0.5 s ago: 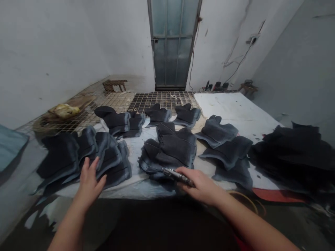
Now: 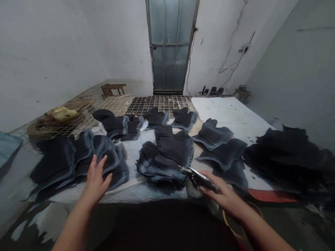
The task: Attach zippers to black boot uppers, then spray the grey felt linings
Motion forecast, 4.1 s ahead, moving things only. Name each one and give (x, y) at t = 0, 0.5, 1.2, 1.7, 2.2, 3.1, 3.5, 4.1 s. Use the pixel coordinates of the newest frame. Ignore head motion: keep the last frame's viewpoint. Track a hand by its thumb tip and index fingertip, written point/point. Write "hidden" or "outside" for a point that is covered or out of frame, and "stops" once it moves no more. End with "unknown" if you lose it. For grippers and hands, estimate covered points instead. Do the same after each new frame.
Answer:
metal spray gun: (198, 181) (212, 174) (231, 177) (234, 186) (218, 186) (186, 186) (207, 181) (209, 155)
black boot upper with grey edge: (169, 152) (169, 152) (171, 153) (142, 137) (121, 139) (131, 132) stops
left hand: (110, 170)/(107, 157) (153, 144)/(156, 136) (180, 138)/(182, 136) (121, 126)/(122, 126) (122, 116)/(122, 114) (125, 124)/(127, 114) (152, 125)/(157, 118) (184, 138)/(184, 135)
right hand: (199, 186)/(193, 176) (211, 176)/(207, 170) (233, 180)/(233, 174) (238, 186)/(235, 179) unknown

